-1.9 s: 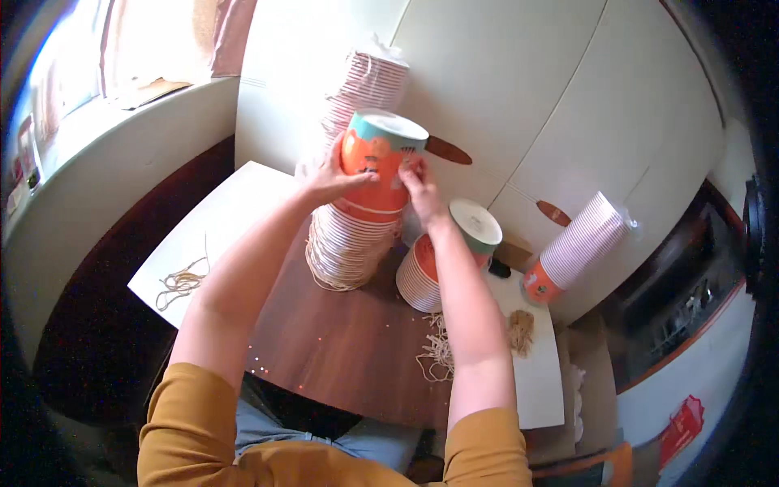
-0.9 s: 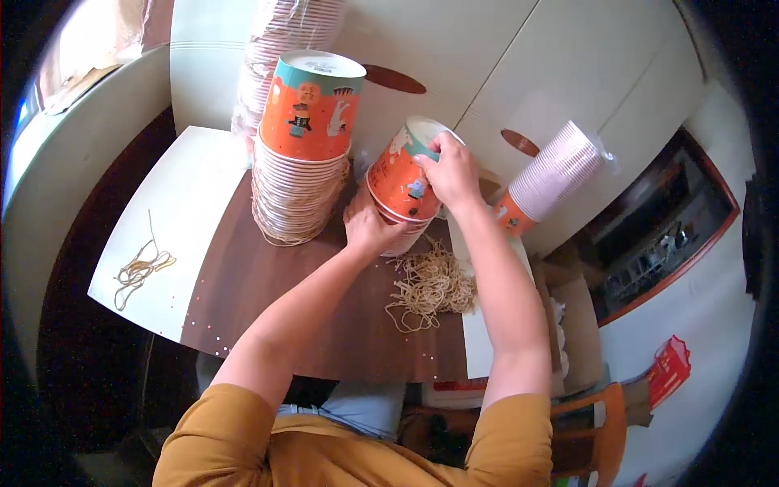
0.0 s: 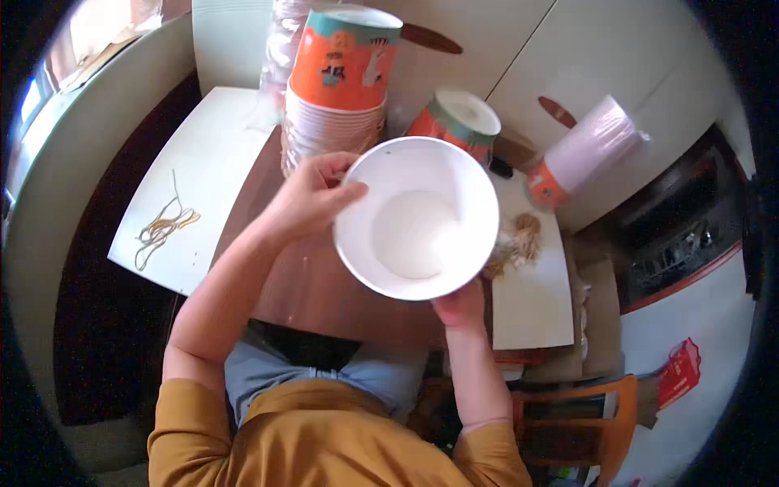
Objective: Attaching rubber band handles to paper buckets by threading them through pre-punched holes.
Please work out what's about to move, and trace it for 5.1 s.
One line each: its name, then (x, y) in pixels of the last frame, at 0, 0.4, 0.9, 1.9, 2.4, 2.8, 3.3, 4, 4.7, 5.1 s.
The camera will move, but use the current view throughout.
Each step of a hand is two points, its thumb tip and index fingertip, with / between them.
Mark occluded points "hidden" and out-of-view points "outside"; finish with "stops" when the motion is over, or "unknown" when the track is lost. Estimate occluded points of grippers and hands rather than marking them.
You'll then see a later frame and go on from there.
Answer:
orange and teal paper bucket: (416, 219) (311, 252) (325, 254) stops
tan string handle: hidden hidden (420, 263) (465, 183) (447, 208) (496, 189) (506, 235) (371, 265) (367, 274) (367, 314)
left hand: (358, 184)/(365, 166) (259, 228)/(268, 221) (282, 255)/(288, 235) (443, 214)/(447, 221) (425, 123)/(414, 136) (514, 100)/(499, 113) (476, 190)/(457, 191) (359, 275)/(361, 274) (360, 276)/(360, 285) (359, 324)/(356, 316)
right hand: (467, 249)/(450, 232) (474, 265)/(474, 263) (421, 268)/(426, 263) (494, 179)/(487, 185) (493, 259)/(493, 237) (421, 263)/(409, 245) (511, 261)/(512, 205) (377, 268)/(379, 263) (374, 276)/(375, 269) (376, 317)/(376, 310)

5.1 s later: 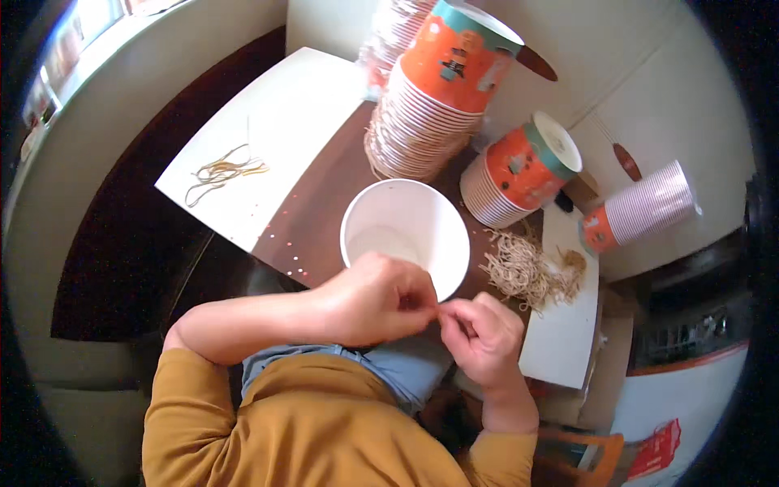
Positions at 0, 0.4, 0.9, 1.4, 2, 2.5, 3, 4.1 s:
orange and teal paper bucket: (404, 240) (408, 244) (418, 276) (417, 277) (418, 277) (433, 252) (420, 218) (418, 212)
tan string handle: (437, 310) (455, 299) (393, 235) (387, 232) (379, 224) (374, 241) (405, 262) (381, 297)
left hand: (427, 318)/(425, 310) (389, 226)/(395, 188) (370, 228)/(375, 217) (370, 226)/(374, 219) (372, 226)/(379, 222) (352, 230)/(355, 230) (375, 248)/(386, 254) (370, 276)/(379, 267)
right hand: (442, 315)/(448, 309) (469, 266)/(469, 266) (393, 230)/(392, 235) (391, 230)/(387, 239) (385, 224)/(383, 236) (397, 325)/(424, 257) (418, 273)/(429, 264) (396, 272)/(393, 256)

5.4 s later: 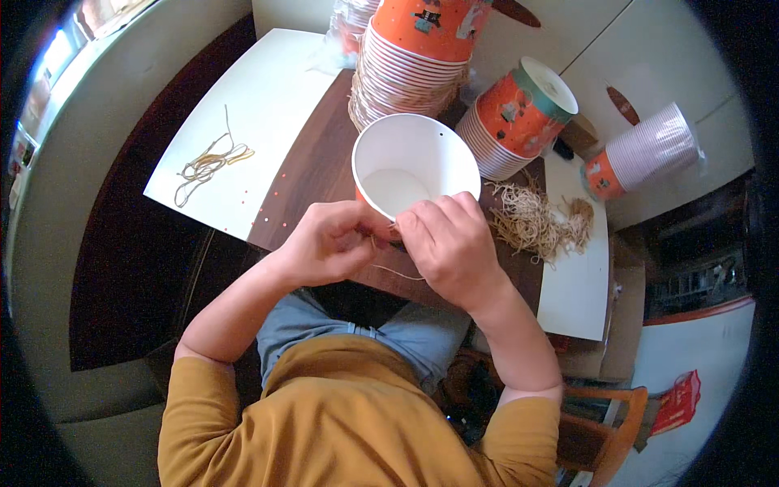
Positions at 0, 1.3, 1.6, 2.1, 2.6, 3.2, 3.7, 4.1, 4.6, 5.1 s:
orange and teal paper bucket: (414, 173) (406, 172) (409, 175) (403, 170) (372, 156) (381, 156) stops
tan string handle: (387, 265) (394, 229) (388, 233) (377, 227) (359, 224) (368, 223) stops
left hand: (369, 245)/(377, 235) (383, 228)/(373, 206) (380, 232)/(378, 213) (371, 231)/(358, 216) (357, 229)/(344, 212) (360, 228)/(354, 210) (355, 223)/(341, 207) (351, 232)/(351, 225) (357, 239)/(353, 226) (359, 235)/(357, 223)
right hand: (409, 235)/(407, 224) (406, 236)/(410, 228) (393, 251)/(400, 242) (386, 236)/(389, 224) (366, 226)/(354, 218) (375, 225)/(376, 221) (368, 221)/(360, 215) (379, 220)/(369, 219) (381, 221)/(367, 220) (375, 220)/(365, 224)

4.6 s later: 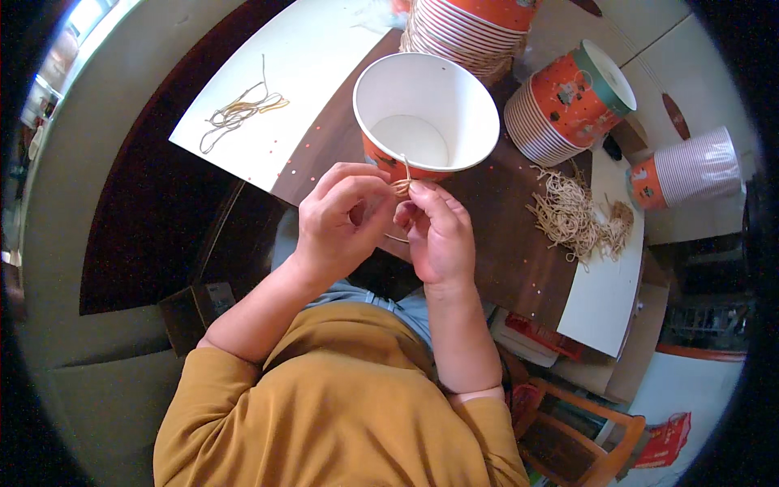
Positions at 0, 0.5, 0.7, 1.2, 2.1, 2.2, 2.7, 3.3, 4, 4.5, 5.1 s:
tan string handle: (404, 185) (402, 183) (401, 182) (397, 185) (401, 190) (404, 190) (406, 189) (404, 186) (408, 187) (410, 186) (394, 201)
left hand: (388, 202)/(386, 186) (391, 198)/(391, 184) (390, 199)/(388, 186) (376, 190)/(382, 194) (383, 183)/(389, 187) (391, 190)/(395, 193) (392, 192)/(390, 197) (391, 188)/(389, 196) (394, 189)/(392, 197) (395, 186)/(394, 195) (381, 212)/(383, 217)
right hand: (418, 186)/(403, 183) (411, 184)/(399, 188) (408, 184)/(395, 190) (401, 191)/(401, 190) (415, 173)/(402, 170) (416, 172)/(403, 169) (421, 177)/(408, 175) (429, 184)/(426, 181) (419, 190)/(415, 188) (424, 188)/(423, 188) (430, 205)/(445, 187)

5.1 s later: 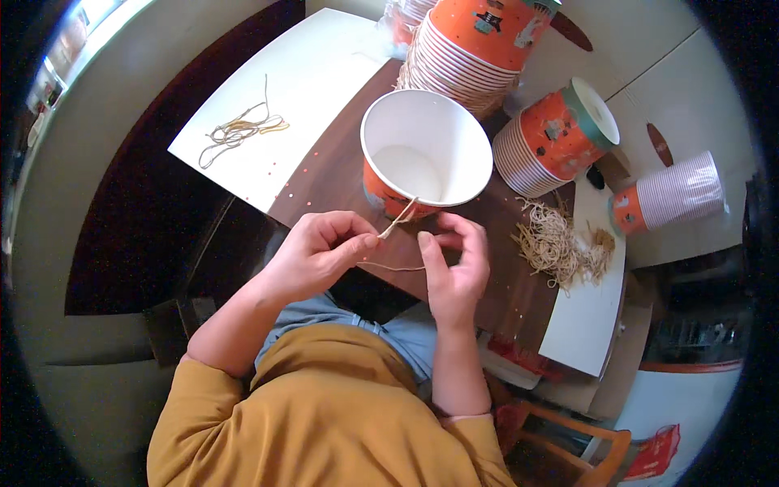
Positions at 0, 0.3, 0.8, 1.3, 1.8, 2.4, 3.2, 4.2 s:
orange and teal paper bucket: (425, 153) (425, 152) (410, 149) (435, 160) (429, 168) (429, 168) (429, 168) (424, 179)
tan string handle: (388, 230) (394, 237) (419, 256) (460, 259) (488, 218) (429, 215) (426, 203) (382, 140)
left hand: (376, 240)/(377, 245) (385, 248)/(382, 254) (401, 302)/(395, 306) (431, 316)/(433, 308) (437, 269)/(431, 265) (410, 198)/(400, 219) (412, 203)/(407, 220) (358, 140)/(364, 136)
right hand: (421, 234)/(436, 218) (395, 238)/(402, 223) (430, 206)/(435, 201) (484, 215)/(484, 207) (435, 285)/(447, 216) (490, 203)/(511, 159) (438, 209)/(440, 184) (385, 138)/(389, 148)

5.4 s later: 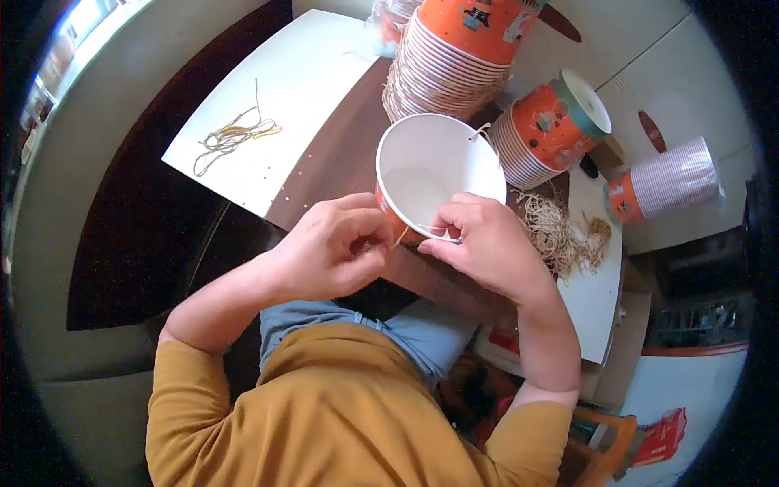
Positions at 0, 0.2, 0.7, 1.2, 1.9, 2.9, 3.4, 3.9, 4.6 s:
orange and teal paper bucket: (438, 178) (444, 180) (436, 193) (443, 195) (434, 196) (379, 160) (377, 156) (377, 159) (358, 155)
tan string handle: (403, 234) (423, 235) (392, 213) (400, 211) (383, 223) (363, 220) (359, 212) (364, 210) (358, 215)
left hand: (378, 253)/(378, 251) (396, 246)/(404, 248) (413, 236)/(416, 231) (386, 220)/(392, 223) (377, 242)/(373, 235) (353, 228)/(349, 224) (355, 230)/(350, 222) (355, 237)/(355, 227) (346, 237)/(345, 233)
right hand: (427, 247)/(444, 234) (420, 246)/(434, 232) (405, 215)/(416, 204) (413, 254)/(411, 236) (398, 255)/(409, 253) (375, 236)/(361, 227) (378, 229)/(363, 220) (374, 233)/(366, 223) (389, 220)/(374, 218)

